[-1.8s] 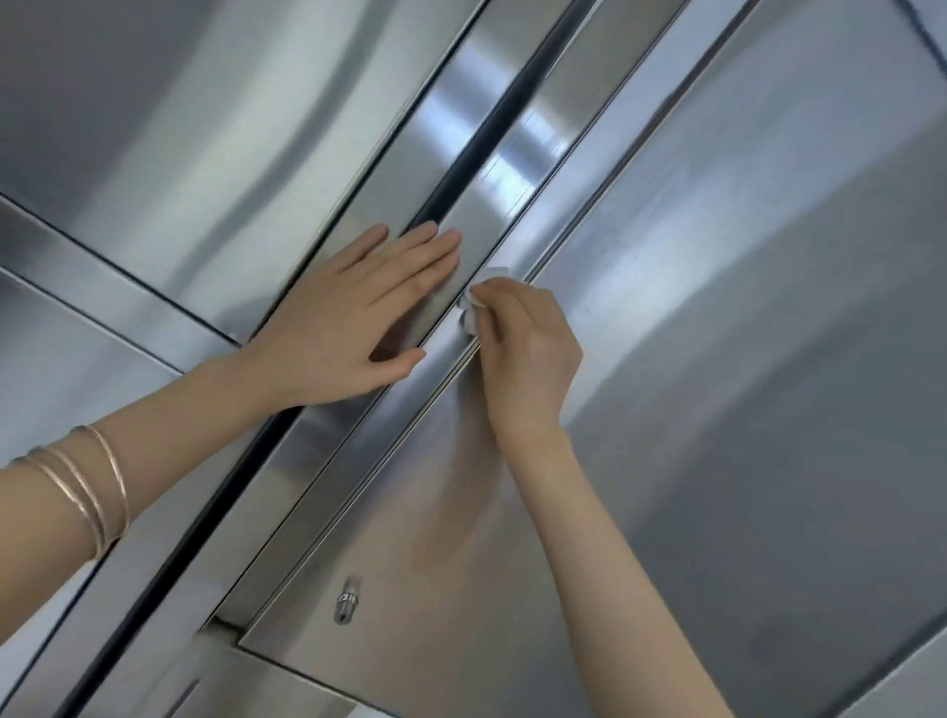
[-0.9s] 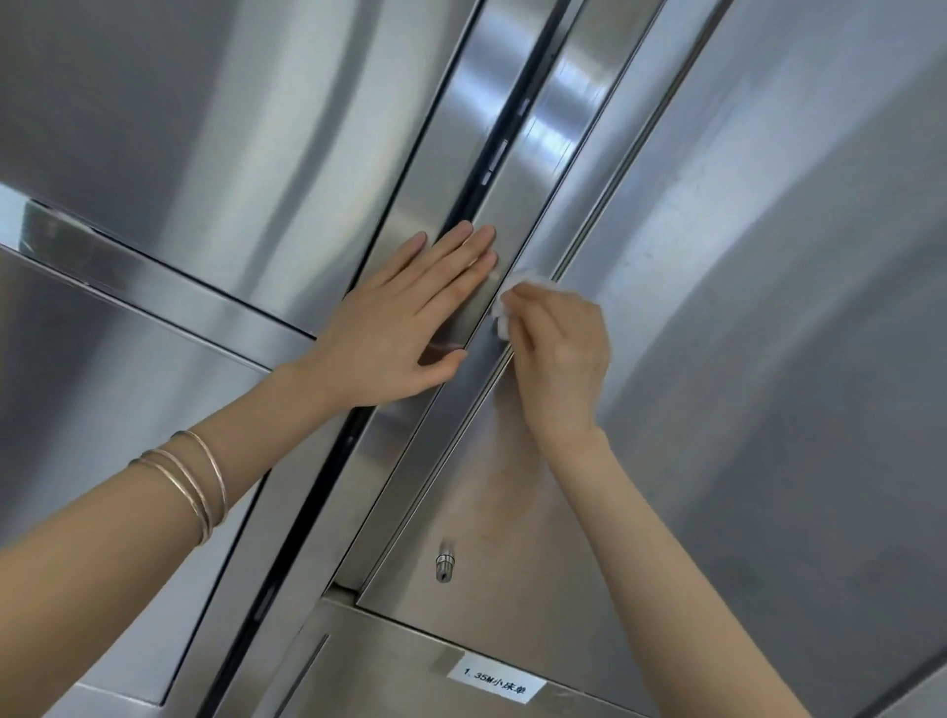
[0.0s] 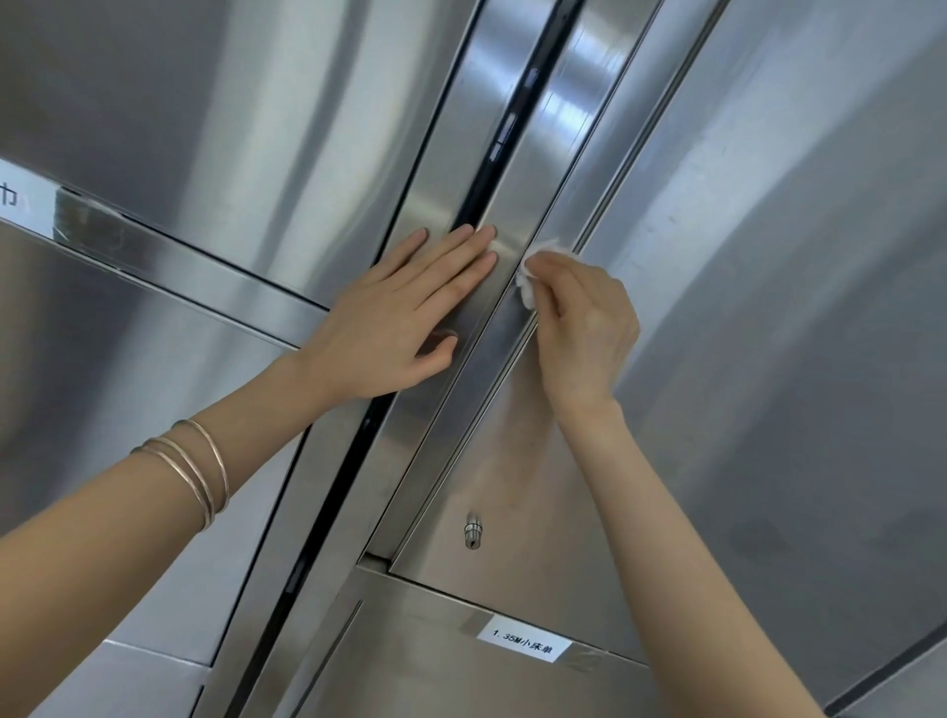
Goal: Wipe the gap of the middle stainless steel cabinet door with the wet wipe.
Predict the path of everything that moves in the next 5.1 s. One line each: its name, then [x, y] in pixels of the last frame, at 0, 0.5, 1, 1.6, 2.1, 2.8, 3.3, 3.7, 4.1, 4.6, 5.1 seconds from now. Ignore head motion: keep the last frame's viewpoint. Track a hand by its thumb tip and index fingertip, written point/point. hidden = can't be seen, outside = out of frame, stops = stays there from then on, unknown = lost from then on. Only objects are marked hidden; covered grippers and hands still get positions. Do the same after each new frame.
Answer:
white wet wipe: [534, 269] [538, 259] [510, 307] [470, 380] [414, 481] [394, 518] [372, 557] [420, 610] [804, 618] outside outside
left hand: [450, 323]/[487, 242] [447, 325]/[486, 243] [439, 336]/[481, 257] [400, 421]/[434, 364] [371, 488]/[394, 435] [363, 498]/[385, 444] [346, 506]/[384, 448] [338, 539]/[387, 467] [603, 553]/[672, 472] outside outside
right hand: [547, 273]/[534, 263] [549, 258]/[539, 252] [520, 316]/[510, 305] [481, 378]/[474, 377] [427, 478]/[412, 483] [403, 513]/[392, 522] [382, 572]/[364, 570] [440, 610]/[424, 609] [840, 623]/[824, 630] outside outside

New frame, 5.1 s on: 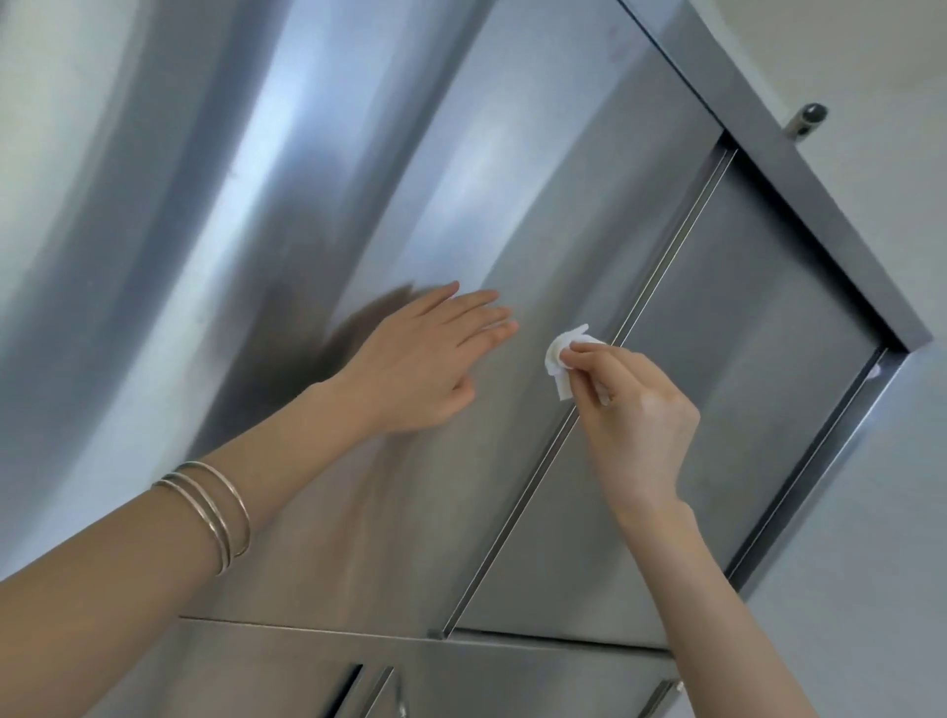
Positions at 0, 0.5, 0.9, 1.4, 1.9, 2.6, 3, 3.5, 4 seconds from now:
white wet wipe: [565, 358] [621, 347] [679, 278] [665, 232] [683, 198] [697, 178] [597, 355] [570, 407] [547, 440]
left hand: [456, 370]/[498, 323] [552, 347]/[559, 310] [592, 310]/[607, 263] [620, 287]/[634, 230] [620, 280]/[634, 227] [624, 283]/[633, 232] [575, 372]/[588, 319] [524, 439]/[544, 386] [518, 442]/[542, 390]
right hand: [592, 358]/[574, 359] [636, 346]/[625, 346] [691, 273]/[684, 271] [679, 231]/[673, 232] [708, 192]/[693, 187] [720, 181]/[704, 172] [602, 359]/[602, 363] [582, 406]/[574, 413] [566, 430]/[552, 442]

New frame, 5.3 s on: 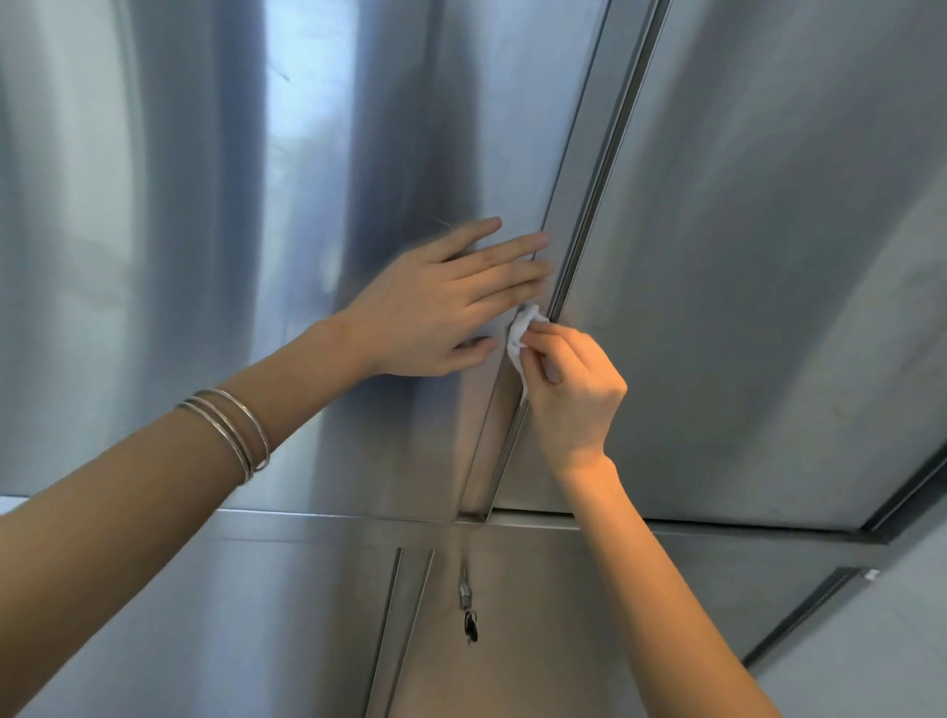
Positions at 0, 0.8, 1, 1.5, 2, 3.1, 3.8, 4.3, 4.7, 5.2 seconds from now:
white wet wipe: [521, 335] [492, 443] [476, 491] [481, 477] [489, 502] outside outside outside outside outside
stainless steel sliding cabinet door: [755, 266] [755, 266] [755, 266] [755, 266] [755, 266] [755, 266] [755, 266] [755, 266] [755, 266] outside
left hand: [495, 316]/[534, 260] [447, 377]/[494, 326] [444, 378]/[490, 330] [440, 377]/[490, 334] [454, 407]/[489, 358] outside outside outside outside outside
right hand: [538, 330]/[529, 338] [505, 434]/[496, 454] [489, 487]/[484, 501] [493, 473]/[488, 486] [504, 511]/[497, 510] outside outside outside outside outside

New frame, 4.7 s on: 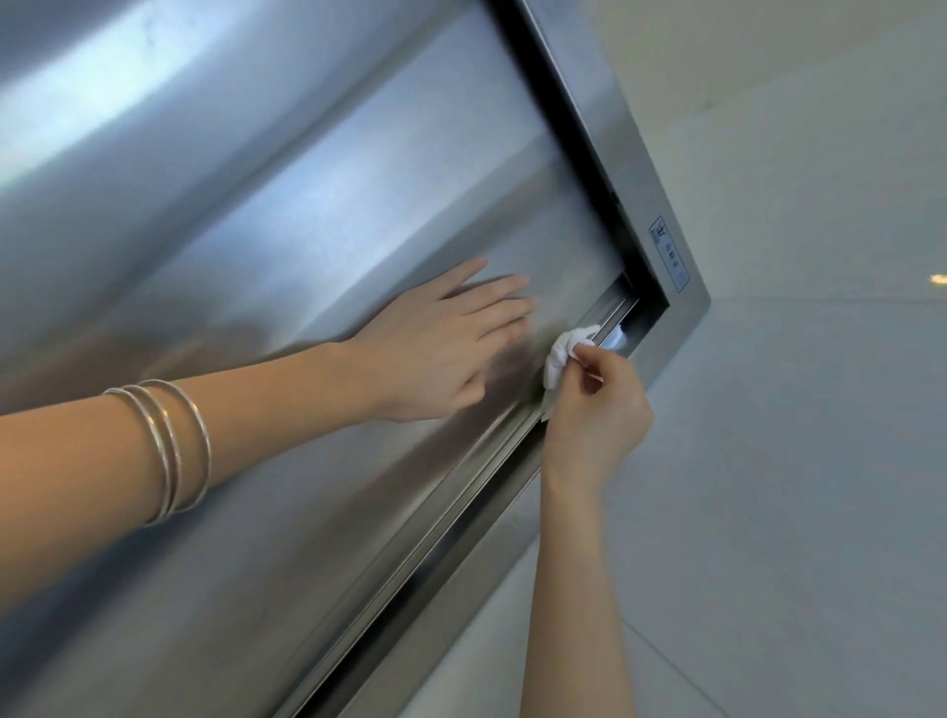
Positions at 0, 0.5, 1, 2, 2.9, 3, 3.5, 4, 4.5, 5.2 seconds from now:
white wet wipe: [564, 357] [594, 313] [547, 267] [379, 166] [166, 325] [187, 315] [156, 341] [66, 405] outside outside
stainless steel sliding cabinet door: [296, 333] [334, 317] [234, 228] outside hidden hidden hidden hidden hidden hidden
left hand: [481, 364]/[518, 311] [515, 355]/[541, 299] [467, 293]/[500, 232] [327, 146]/[387, 67] [104, 314]/[202, 215] [107, 308]/[203, 213] [3, 365]/[116, 262] outside/[23, 317] outside outside
right hand: [583, 362]/[573, 347] [624, 315]/[608, 299] [558, 279]/[544, 270] [405, 171]/[385, 176] [216, 319]/[185, 329] [234, 322]/[201, 312] [202, 358]/[161, 345] [116, 401]/[85, 411] outside outside

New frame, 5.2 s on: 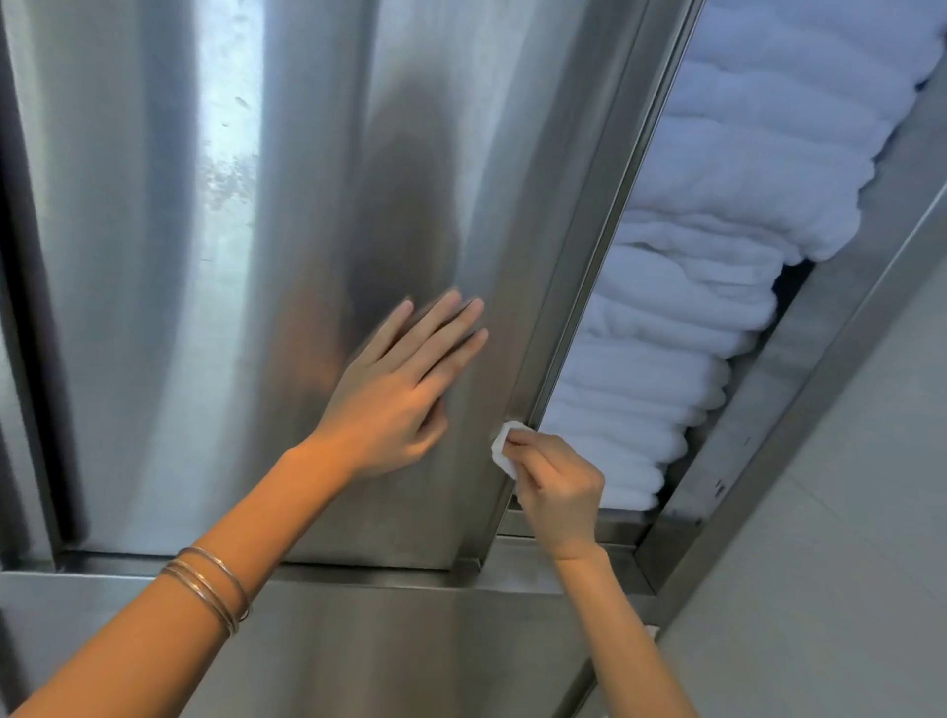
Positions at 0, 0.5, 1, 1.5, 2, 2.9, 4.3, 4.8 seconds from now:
white wet wipe: [506, 446] [492, 488] [483, 508] [480, 524] [499, 531] [660, 497] [555, 618] outside
stainless steel sliding cabinet door: [311, 281] [311, 281] [311, 281] [311, 281] [305, 317] [507, 336] [413, 358] [413, 358]
left hand: [439, 386]/[478, 318] [443, 382]/[480, 313] [442, 383]/[481, 315] [451, 428]/[484, 325] [457, 428]/[490, 325] [588, 450]/[634, 356] [476, 668]/[466, 594] outside
right hand: [527, 434]/[510, 445] [510, 488]/[497, 488] [499, 505]/[486, 510] [494, 523]/[481, 527] [513, 548]/[501, 535] [677, 503]/[668, 493] [571, 606]/[558, 603] outside

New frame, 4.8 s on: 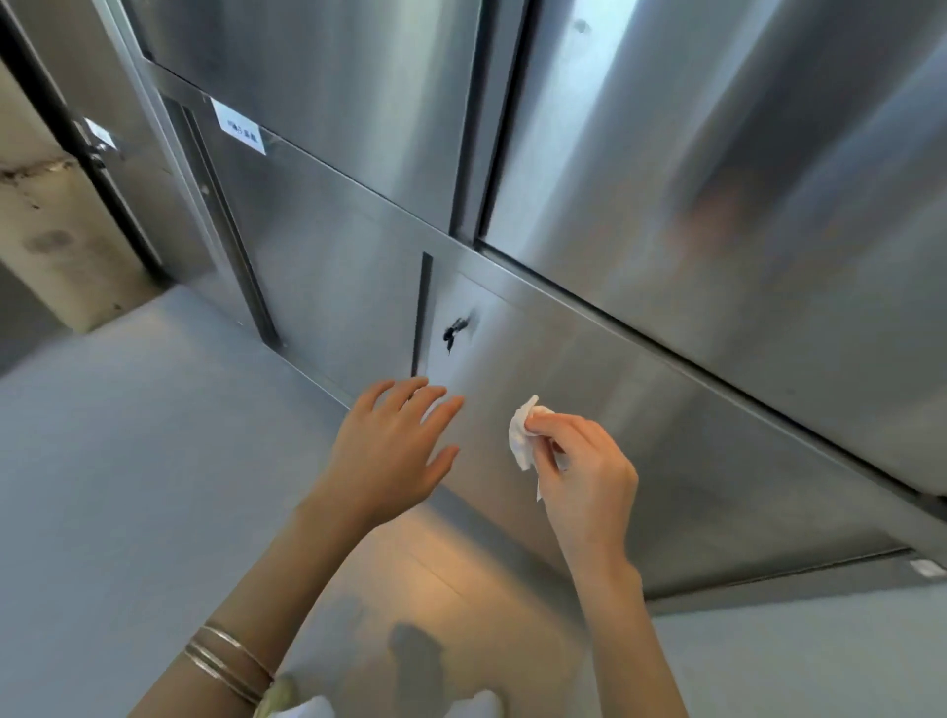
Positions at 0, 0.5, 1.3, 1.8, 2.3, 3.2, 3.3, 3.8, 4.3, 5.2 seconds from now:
white wet wipe: [527, 434] [260, 383] [158, 206] [118, 159] [162, 162] [219, 211] [224, 208] [224, 197] [193, 123] [183, 113]
left hand: [443, 455]/[444, 407] [199, 395]/[206, 350] [116, 261]/[115, 230] [82, 191]/[97, 173] [131, 169]/[152, 165] [212, 226]/[208, 199] [213, 224]/[207, 195] [214, 213]/[203, 184] [214, 199]/[182, 169] [215, 204]/[186, 175]
right hand: [540, 434]/[528, 428] [278, 383]/[260, 376] [174, 206]/[162, 204] [135, 160]/[117, 149] [172, 161]/[162, 154] [220, 208]/[217, 206] [225, 208]/[223, 206] [224, 196]/[221, 191] [190, 126]/[204, 126] [186, 124]/[199, 117]

